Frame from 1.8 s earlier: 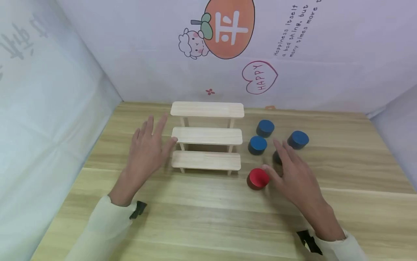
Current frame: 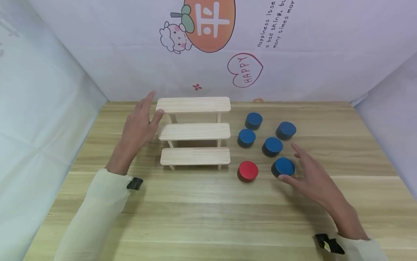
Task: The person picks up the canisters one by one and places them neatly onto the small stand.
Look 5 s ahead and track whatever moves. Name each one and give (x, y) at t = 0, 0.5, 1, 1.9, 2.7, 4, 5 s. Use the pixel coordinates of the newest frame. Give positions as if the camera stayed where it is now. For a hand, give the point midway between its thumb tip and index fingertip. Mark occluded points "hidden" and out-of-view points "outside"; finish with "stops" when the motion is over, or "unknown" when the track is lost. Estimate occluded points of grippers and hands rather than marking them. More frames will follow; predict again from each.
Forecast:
blue round canister: (283, 168) (283, 168) (283, 168) (282, 168) (281, 162) (262, 149) (243, 139)
right hand: (289, 160) (291, 162) (289, 164) (283, 168) (283, 160) (266, 147) (249, 137)

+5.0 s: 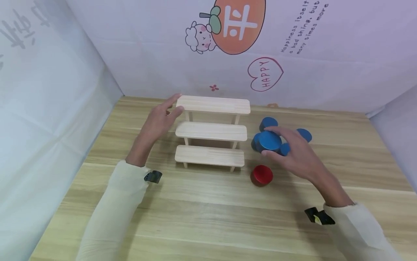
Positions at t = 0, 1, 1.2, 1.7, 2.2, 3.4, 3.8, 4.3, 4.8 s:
blue round canister: (269, 143) (248, 135) (244, 134) (232, 133) (221, 130) (203, 110) (200, 105) (196, 97) (196, 97)
right hand: (268, 141) (249, 132) (245, 132) (232, 131) (221, 128) (201, 109) (198, 103) (195, 96) (195, 95)

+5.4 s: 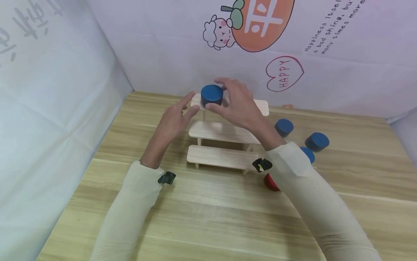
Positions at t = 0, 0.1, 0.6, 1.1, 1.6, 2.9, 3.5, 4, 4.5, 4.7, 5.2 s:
right hand: (214, 93) (216, 93) (230, 89) (253, 91) (276, 95) (298, 125) (305, 135) (312, 143) (317, 147) (317, 150) (316, 154)

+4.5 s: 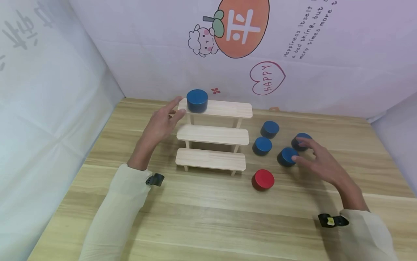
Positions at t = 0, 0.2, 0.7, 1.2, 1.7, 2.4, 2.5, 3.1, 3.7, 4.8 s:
blue round canister: (287, 157) (287, 157) (287, 157) (287, 157) (289, 157) (289, 155) (289, 154) (287, 150) (286, 145) (284, 135)
right hand: (299, 146) (300, 149) (300, 153) (295, 154) (291, 154) (292, 152) (292, 152) (291, 148) (290, 143) (287, 132)

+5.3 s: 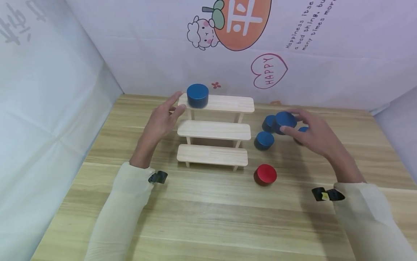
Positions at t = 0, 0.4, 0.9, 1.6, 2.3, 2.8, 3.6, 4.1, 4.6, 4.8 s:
blue round canister: (284, 123) (279, 117) (275, 112) (270, 103) (253, 97) (242, 97) (237, 96) stops
right hand: (288, 119) (281, 113) (278, 109) (273, 98) (256, 93) (246, 93) (240, 93) (242, 93) (253, 96) (256, 97)

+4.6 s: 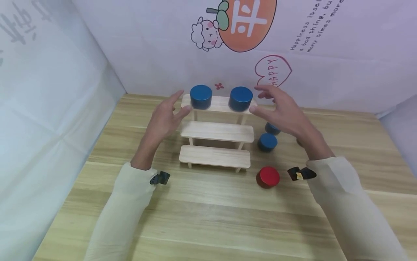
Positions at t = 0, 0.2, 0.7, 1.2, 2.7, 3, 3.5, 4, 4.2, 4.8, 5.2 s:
left hand: (191, 99) (192, 100) (191, 105) (192, 115) (189, 125) (186, 126) (186, 127) (188, 126) (189, 126) stops
right hand: (256, 97) (260, 99) (272, 106) (282, 113) (312, 128) (315, 130) (323, 132) (328, 133) (327, 133) (322, 134) (319, 135)

